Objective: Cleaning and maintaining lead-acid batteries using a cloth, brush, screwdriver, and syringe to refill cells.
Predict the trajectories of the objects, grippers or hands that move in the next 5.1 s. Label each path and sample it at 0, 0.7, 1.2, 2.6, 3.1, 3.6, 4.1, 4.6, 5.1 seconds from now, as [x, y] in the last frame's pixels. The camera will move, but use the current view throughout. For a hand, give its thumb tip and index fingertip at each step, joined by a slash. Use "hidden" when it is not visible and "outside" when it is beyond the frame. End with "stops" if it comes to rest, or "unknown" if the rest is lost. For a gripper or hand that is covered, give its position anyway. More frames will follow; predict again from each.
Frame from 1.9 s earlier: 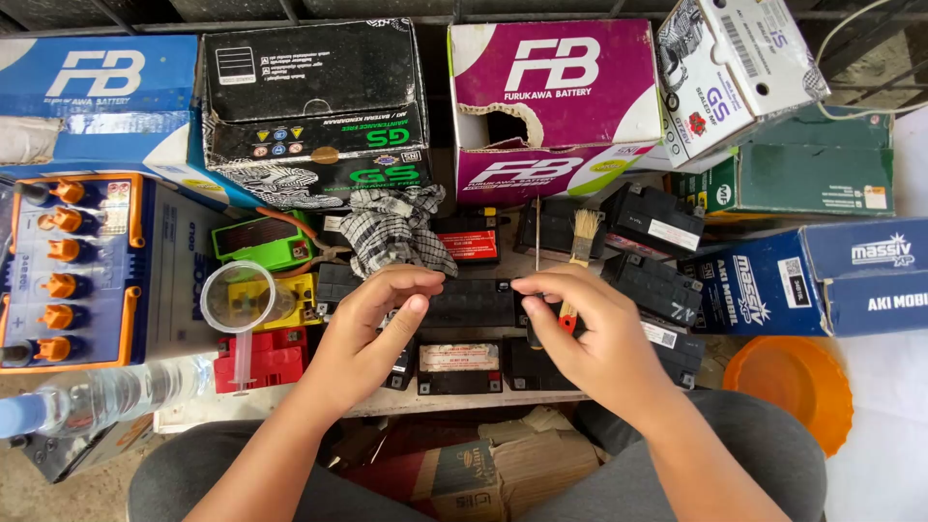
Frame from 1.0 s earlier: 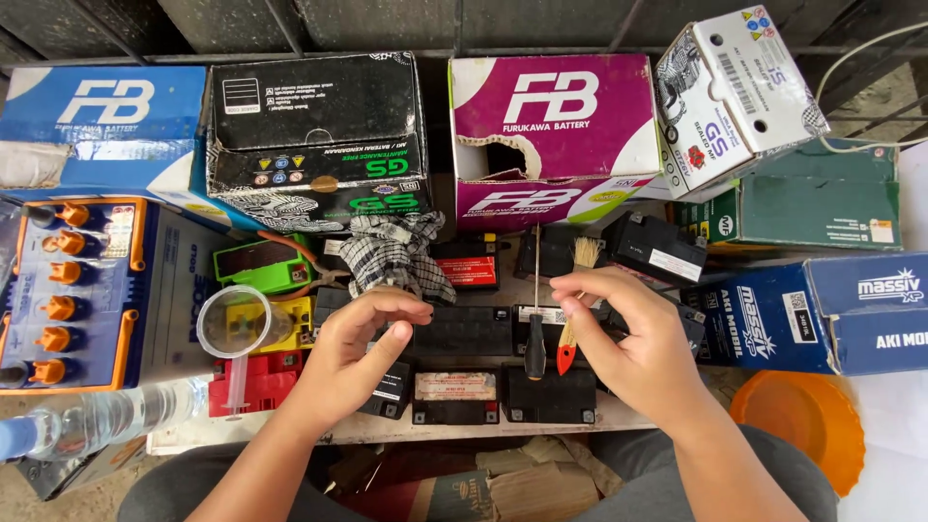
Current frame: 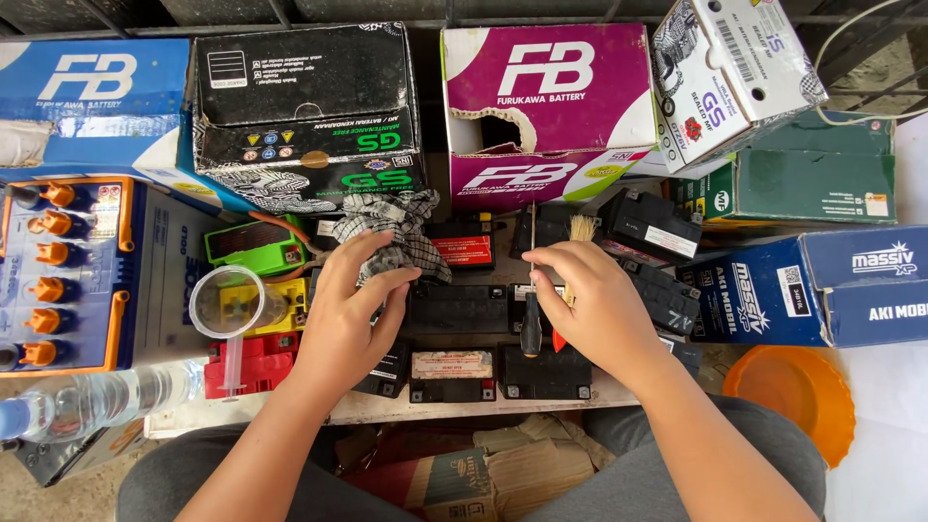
black and white checkered cloth: [392, 232] [395, 239] [413, 241] [458, 309] [453, 315] [451, 309] [447, 303] [446, 299] [454, 298]
left hand: [396, 280]/[413, 270] [367, 262]/[389, 235] [381, 283]/[411, 272] [427, 329]/[456, 295] [428, 355]/[454, 285] [445, 360]/[449, 297] [428, 337]/[423, 275] [441, 333]/[448, 293] [441, 336]/[439, 297]
right hand: [537, 274]/[527, 258] [532, 278]/[523, 264] [513, 290]/[524, 237] [503, 362]/[489, 282] [467, 352]/[447, 279] [510, 342]/[496, 315] [446, 358]/[436, 295] [471, 330]/[458, 302] [494, 338]/[483, 311]

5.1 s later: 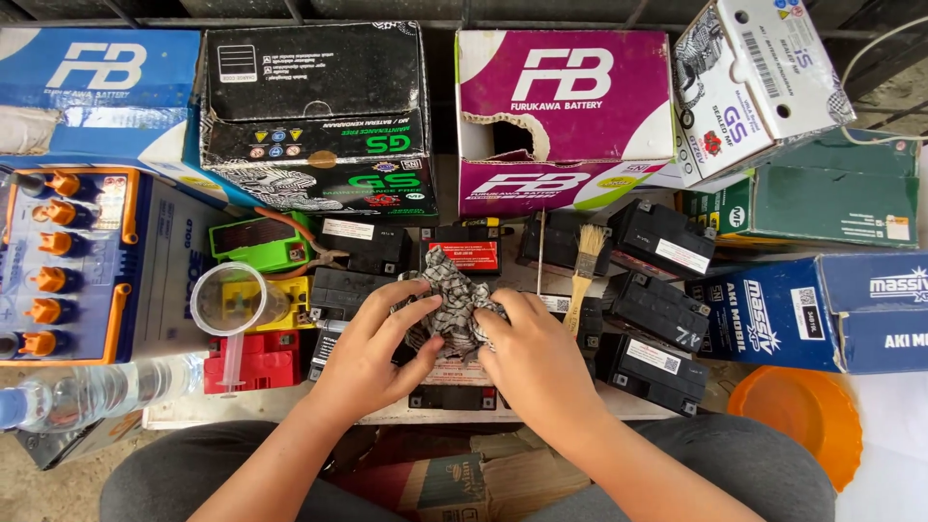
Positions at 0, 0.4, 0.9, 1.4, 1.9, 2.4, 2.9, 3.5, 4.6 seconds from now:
black and white checkered cloth: [452, 302] [432, 293] [452, 299] [443, 296] [434, 305] [420, 297] stops
screwdriver with black and orange handle: [539, 276] [539, 276] [539, 276] [539, 296] [464, 301] [389, 272] [303, 246] [315, 249] [293, 265]
yellow and black pliers: [481, 222] [481, 222] [481, 222] [481, 222] [481, 222] [481, 222] [481, 222] [478, 218] [450, 212]
left hand: [439, 339]/[438, 299] [446, 347]/[449, 297] [425, 321]/[442, 301] [448, 339]/[465, 304] [452, 355]/[451, 301] [415, 315]/[407, 264] [343, 283]/[325, 235] [349, 283]/[334, 237] [346, 294]/[319, 236]
right hand: [493, 343]/[483, 315] [450, 353]/[438, 312] [539, 319]/[539, 278] [538, 334]/[540, 282] [491, 339]/[498, 274] [445, 315]/[415, 269] [466, 251]/[452, 241] [488, 226]/[481, 214] [470, 223]/[452, 205]

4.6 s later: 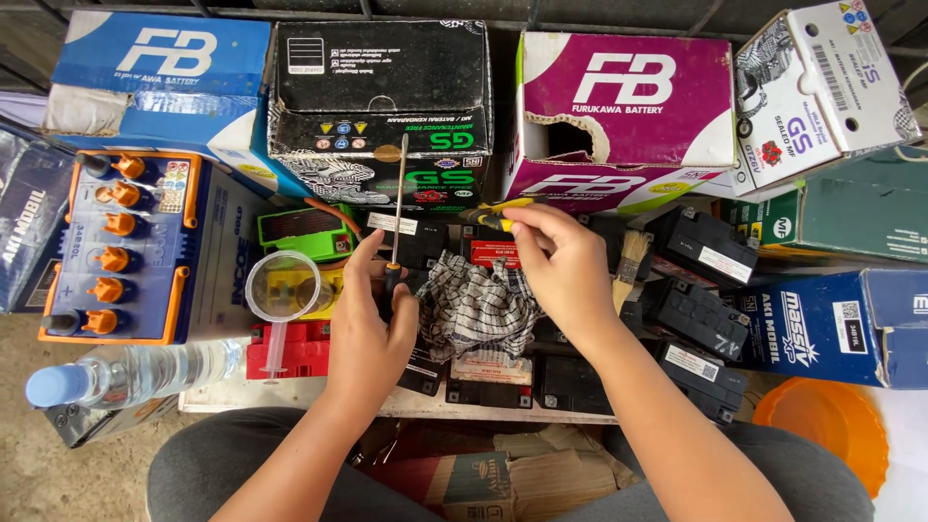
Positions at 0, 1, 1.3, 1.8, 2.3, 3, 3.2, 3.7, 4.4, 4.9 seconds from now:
black and white checkered cloth: [476, 307] [476, 307] [476, 307] [476, 307] [476, 307] [522, 314] [520, 318] [585, 304] [664, 291] [714, 282]
screwdriver with black and orange handle: [393, 265] [427, 280] [461, 289] [460, 289] [414, 273] [406, 278] [407, 281] [398, 285] [404, 275] [405, 291]
wooden paintbrush with red tip: [625, 283] [625, 283] [621, 290] [541, 253] [507, 254] stops
yellow and black pliers: [493, 216] [413, 238] stops
left hand: [398, 293]/[377, 235] [435, 302]/[449, 275] [462, 316]/[482, 293] [461, 317]/[480, 288] [420, 303]/[436, 268] [425, 316]/[431, 285] [423, 315]/[433, 279] [415, 326]/[407, 268] [419, 315]/[422, 262] [419, 311]/[418, 263]
right hand: [521, 228]/[504, 210] [584, 284]/[590, 271] [611, 305]/[622, 282] [556, 270]/[542, 252] [574, 292]/[569, 265] [499, 363]/[500, 292] [527, 353]/[510, 326] [583, 321]/[595, 296] [654, 297]/[675, 273] [674, 282]/[713, 252]

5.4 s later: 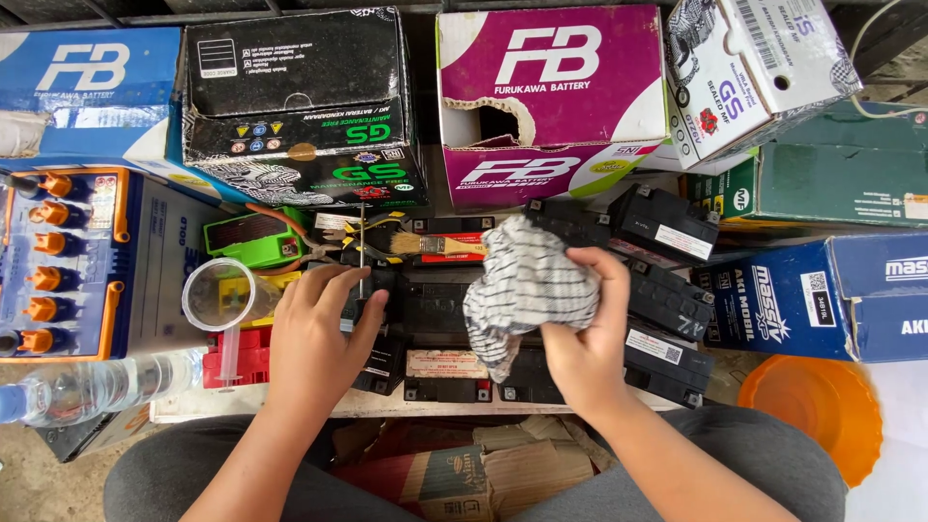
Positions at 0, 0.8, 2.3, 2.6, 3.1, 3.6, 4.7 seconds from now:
black and white checkered cloth: [528, 290] [472, 297] [501, 299] [510, 300] [509, 301] [533, 300] [469, 298]
left hand: [380, 295]/[367, 270] [440, 337]/[471, 273] [453, 343]/[503, 293] [461, 349]/[511, 299] [467, 349]/[508, 295] [509, 343]/[529, 305] [459, 332]/[468, 271]
right hand: [546, 305]/[574, 259] [574, 254]/[568, 225] [653, 308]/[651, 296] [646, 370]/[652, 327] [662, 384]/[637, 325] [654, 376]/[634, 323] [624, 386]/[636, 322]

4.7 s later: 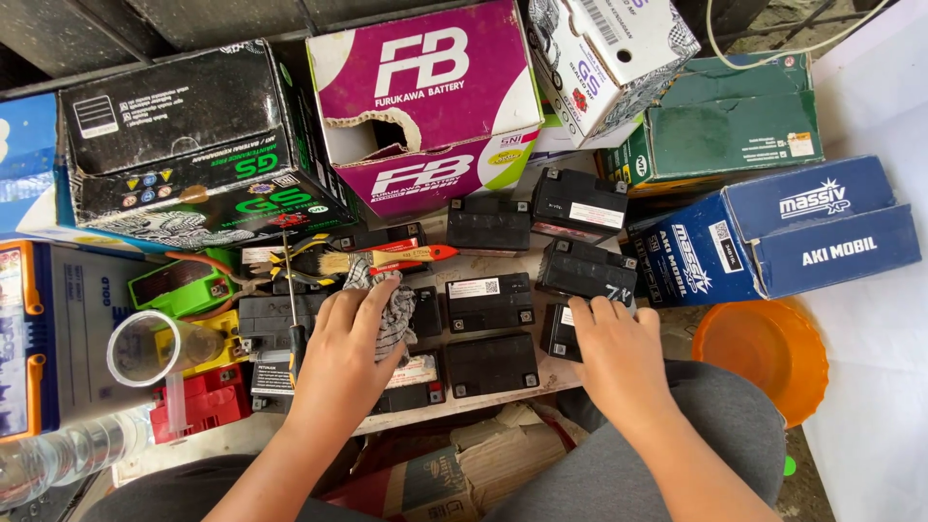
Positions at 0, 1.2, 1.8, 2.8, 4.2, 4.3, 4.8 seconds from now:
black and white checkered cloth: [380, 307] [260, 324] [229, 315] [420, 305] [496, 219] [493, 220] [487, 223]
small black battery with white QR label: [587, 334] [439, 317] [389, 319] [367, 317] [389, 316] stops
left hand: [399, 340]/[391, 280] [259, 340]/[184, 304] [201, 339]/[132, 292] [335, 322]/[337, 273] [317, 319]/[344, 278] [282, 312]/[310, 270] [272, 290]/[270, 255]
right hand: [576, 362]/[575, 299] [423, 369]/[395, 288] [354, 384]/[345, 237] [429, 355]/[392, 292] [492, 259]/[486, 195] [489, 261]/[489, 193] [472, 249]/[473, 203]

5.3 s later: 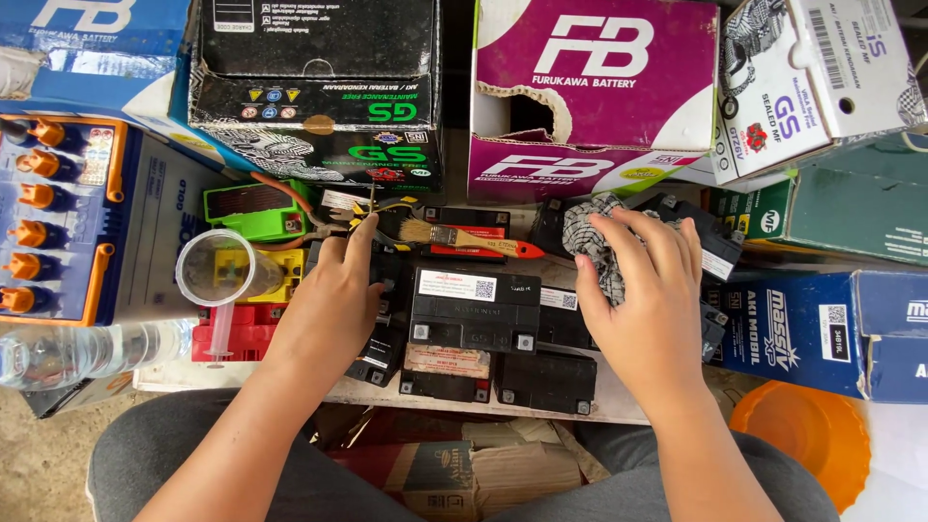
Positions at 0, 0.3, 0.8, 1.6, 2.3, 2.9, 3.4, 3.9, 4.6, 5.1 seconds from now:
black and white checkered cloth: [597, 239] [604, 241] [624, 245] stops
screwdriver with black and orange handle: [373, 210] [369, 283] [469, 362] [726, 311] [724, 285] [721, 277] [717, 275] [716, 274] [691, 268] [677, 264]
left hand: [375, 290]/[370, 216] [369, 292]/[358, 195] [427, 360]/[375, 266] [505, 346]/[538, 327] [506, 324]/[504, 304] [506, 321]/[506, 299] stops
right hand: [581, 257]/[592, 218] [590, 256]/[601, 219] [470, 435]/[471, 424] [778, 317]/[883, 298] [787, 257]/[829, 238] [783, 245]/[837, 229] [773, 245]/[824, 232] [768, 241]/[813, 232] [732, 232]/[764, 228] [710, 228]/[732, 218]

